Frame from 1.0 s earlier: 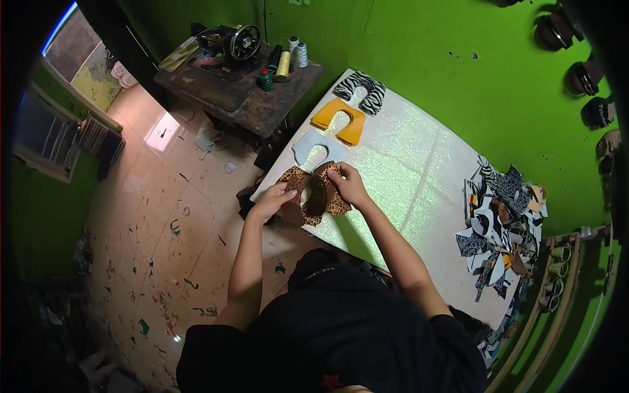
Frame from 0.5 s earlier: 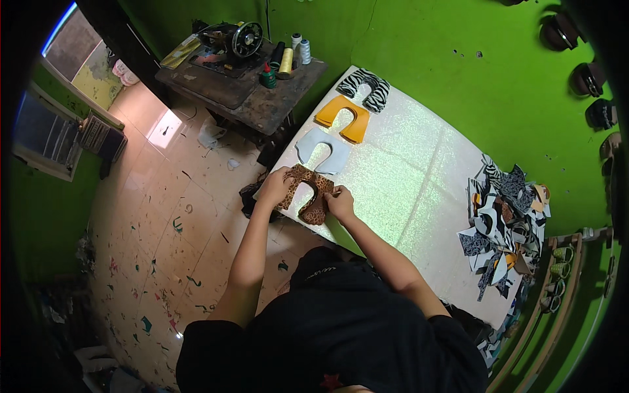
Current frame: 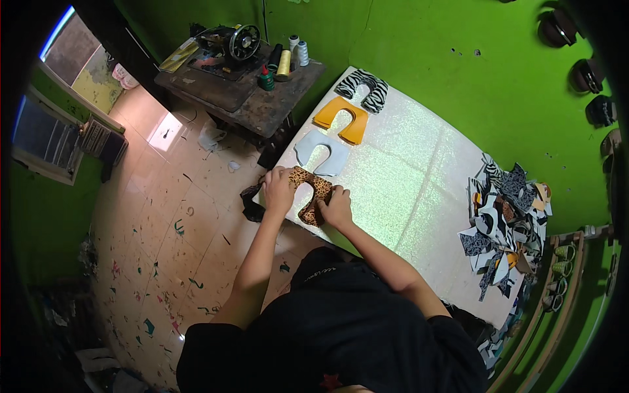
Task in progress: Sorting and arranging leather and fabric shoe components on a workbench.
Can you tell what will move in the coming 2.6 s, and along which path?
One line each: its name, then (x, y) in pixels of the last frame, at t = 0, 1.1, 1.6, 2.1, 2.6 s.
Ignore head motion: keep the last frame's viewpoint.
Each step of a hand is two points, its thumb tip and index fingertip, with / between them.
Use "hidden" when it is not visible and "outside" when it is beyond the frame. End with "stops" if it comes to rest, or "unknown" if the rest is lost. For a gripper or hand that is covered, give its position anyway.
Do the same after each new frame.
left hand: (292, 185)/(291, 172) (418, 219)/(422, 205) (466, 232)/(472, 222) (475, 223)/(482, 217) (480, 217)/(482, 211)
right hand: (321, 201)/(335, 189) (428, 219)/(433, 212) (492, 226)/(497, 220) (489, 218)/(495, 201) (497, 213)/(503, 215)

